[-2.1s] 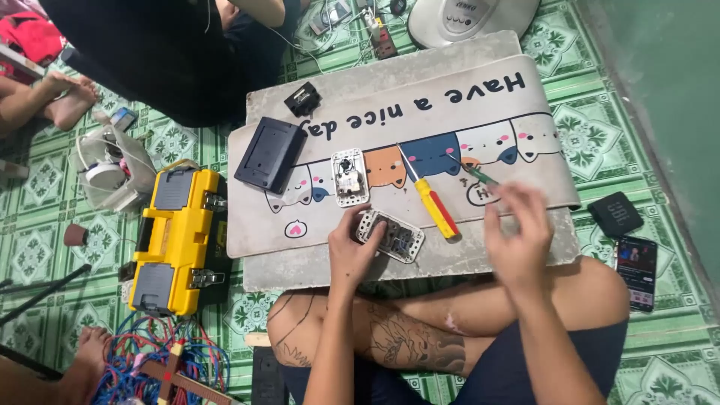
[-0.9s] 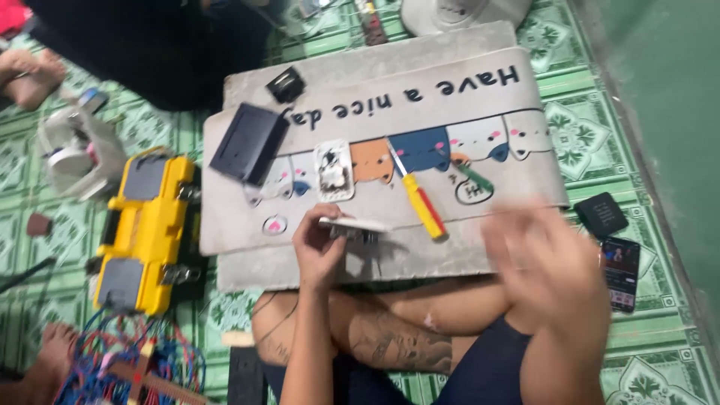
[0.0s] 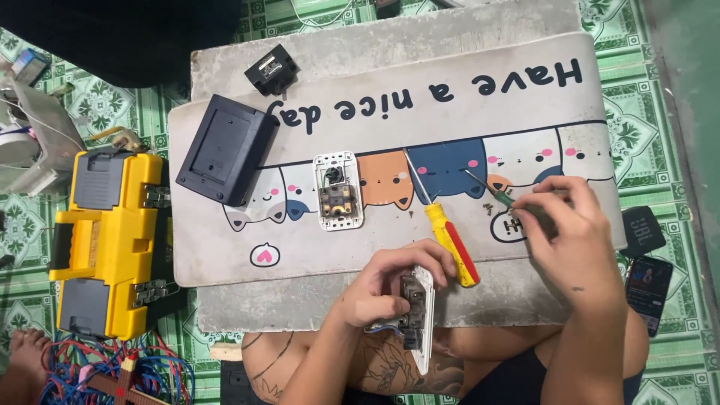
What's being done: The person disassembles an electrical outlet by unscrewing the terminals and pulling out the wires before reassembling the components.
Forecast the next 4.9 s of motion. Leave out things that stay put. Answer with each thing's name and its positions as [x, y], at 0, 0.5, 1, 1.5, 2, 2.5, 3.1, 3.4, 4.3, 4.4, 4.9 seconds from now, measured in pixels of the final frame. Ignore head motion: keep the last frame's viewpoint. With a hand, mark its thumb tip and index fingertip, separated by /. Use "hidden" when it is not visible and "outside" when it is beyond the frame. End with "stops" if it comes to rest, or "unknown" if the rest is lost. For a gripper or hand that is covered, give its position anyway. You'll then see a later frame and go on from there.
white outlet with blue wire: [415, 316] [429, 317] [437, 308] [442, 303] [437, 298] [435, 293] [444, 292] [444, 293] [427, 295] [426, 291] [436, 286]
green-handled screwdriver: [501, 197] [501, 197] [501, 197] [501, 197] [501, 197] [501, 197] [501, 197] [501, 197] [505, 202] [505, 203] [553, 210]
left hand: [413, 304]/[443, 287] [426, 309]/[457, 281] [438, 300]/[459, 267] [444, 295]/[463, 262] [449, 299]/[455, 252] [447, 291]/[449, 243] [447, 294]/[449, 245] [447, 296]/[450, 249] [418, 282]/[435, 251] [414, 278]/[429, 246] [431, 277]/[436, 250]
right hand: [519, 213]/[517, 207] [472, 319]/[474, 308] [455, 300]/[451, 288] [461, 290]/[449, 283] [456, 274]/[451, 272] [448, 274]/[449, 266] [449, 279]/[445, 270] [449, 284]/[446, 274] [507, 230]/[516, 197] [519, 224]/[517, 199] [578, 219]/[586, 204]

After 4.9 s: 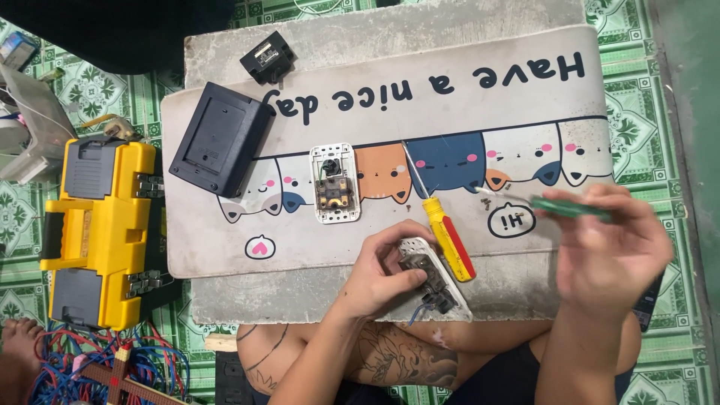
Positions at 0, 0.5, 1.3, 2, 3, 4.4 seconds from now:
green-handled screwdriver: [551, 205] [514, 276] [504, 268] [501, 269] [496, 262] [495, 260]
left hand: [428, 270]/[433, 243] [435, 277]/[445, 252] [436, 280]/[446, 252] [445, 277]/[449, 248] [442, 272]/[446, 244] [441, 266]/[446, 232]
right hand: [577, 214]/[585, 199] [543, 280]/[542, 262] [534, 269]/[533, 253] [519, 281]/[536, 253] [519, 271]/[533, 242] [510, 259]/[523, 247]

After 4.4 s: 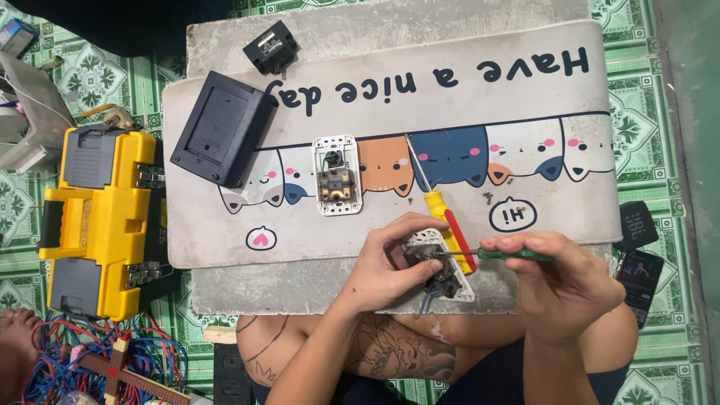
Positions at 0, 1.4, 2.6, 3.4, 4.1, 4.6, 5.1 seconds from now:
white outlet with blue wire: [439, 266] [412, 339] [375, 353] [379, 356] [384, 365] [374, 372] [369, 391]
green-handled screwdriver: [497, 254] [442, 346] [441, 334] [462, 335] [458, 342] [496, 374] [480, 369]
left hand: [442, 260]/[448, 227] [405, 317]/[430, 284] [381, 348]/[399, 304] [391, 361]/[395, 314] [401, 373]/[398, 322] [394, 388]/[390, 325] [387, 404]/[385, 342]
right hand: [512, 254]/[525, 242] [507, 378]/[446, 350] [480, 396]/[458, 338] [504, 377]/[468, 339] [512, 371]/[467, 340] [478, 376]/[461, 353] [491, 383]/[462, 373]

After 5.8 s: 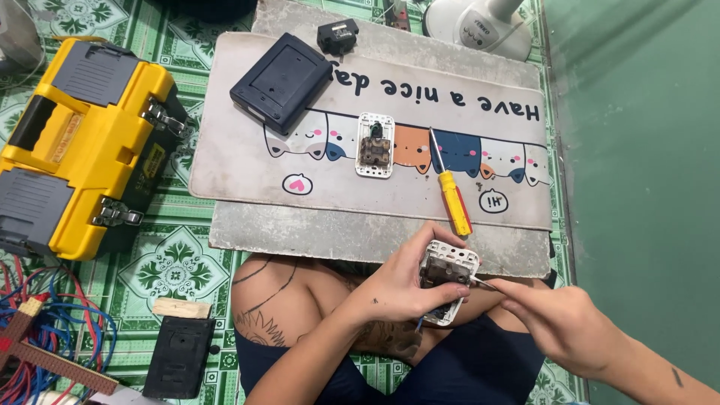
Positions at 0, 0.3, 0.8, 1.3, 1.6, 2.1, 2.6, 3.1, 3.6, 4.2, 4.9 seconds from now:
white outlet with blue wire: [447, 281] [447, 276] [442, 281] [445, 285] [429, 258] [433, 235] [452, 215] [448, 218] [448, 213] [447, 210] [444, 208]
green-handled screwdriver: [495, 289] [495, 288] [479, 280] [491, 300] [502, 256] [514, 206] [517, 215] [523, 229] hidden hidden [487, 225]
left hand: [468, 290]/[460, 250] [468, 285]/[461, 248] [464, 281]/[460, 248] [465, 292]/[460, 257] [446, 262]/[438, 226] [449, 228]/[432, 199] [454, 198]/[447, 170] [446, 206]/[440, 186] [453, 205]/[439, 183] [454, 200]/[437, 180] [448, 197]/[433, 178]
right hand: [510, 305]/[487, 283] [508, 293]/[475, 293] [507, 299]/[481, 268] [498, 307]/[462, 300] [506, 287]/[491, 286] [497, 206]/[498, 202] [505, 213]/[509, 207] [488, 222]/[493, 215] [466, 224]/[469, 215] [465, 217]/[463, 210] [461, 215]/[461, 207]

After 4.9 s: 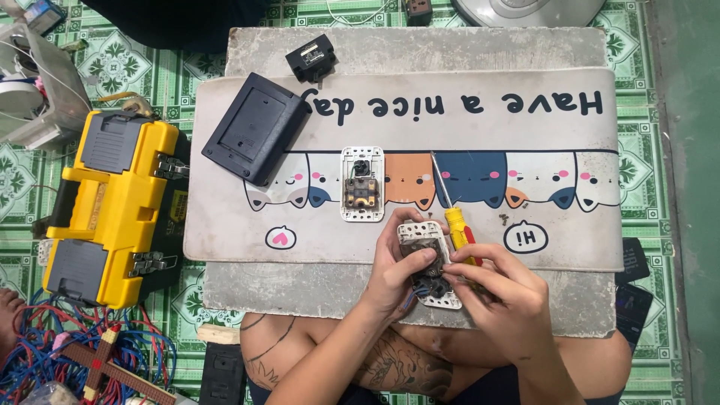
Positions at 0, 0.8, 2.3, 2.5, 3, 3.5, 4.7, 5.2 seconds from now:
white outlet with blue wire: [429, 264] [423, 266] [430, 281] [431, 282] [431, 282] [429, 281] [431, 272] [431, 270]
green-handled screwdriver: [481, 291] hidden [576, 272] [540, 287] [504, 276] [504, 276] [503, 272] [498, 273]
left hand: [431, 253]/[418, 223] [422, 248]/[415, 221] [433, 258]/[445, 234] [435, 259]/[446, 236] [433, 257]/[447, 234] [432, 256]/[447, 232] [437, 248]/[436, 227] [439, 249]/[434, 227]
right hand: [449, 274]/[448, 266] [441, 279]/[434, 263] [605, 282]/[596, 259] [545, 295]/[573, 272] [517, 282]/[534, 271] [518, 283]/[532, 273] [513, 277]/[571, 249] [518, 277]/[529, 256]

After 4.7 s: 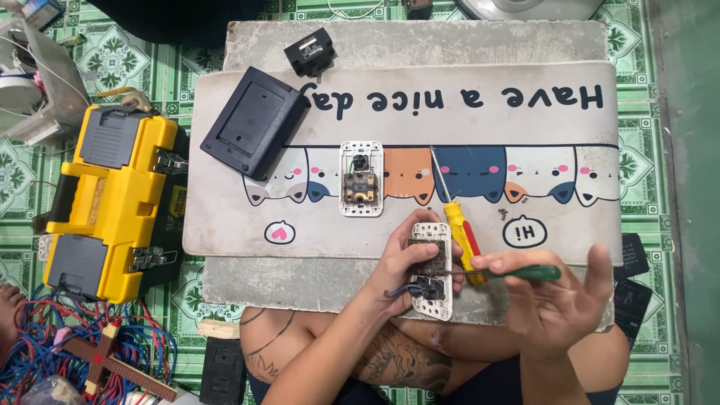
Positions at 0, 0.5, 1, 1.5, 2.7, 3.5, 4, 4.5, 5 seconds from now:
right hand: [514, 277]/[573, 249] [519, 277]/[530, 256] [530, 284]/[540, 246] [507, 281]/[527, 264] [505, 282]/[512, 272] [530, 295]/[518, 272] [532, 288]/[508, 251] [526, 292]/[515, 253] [526, 291]/[509, 253]

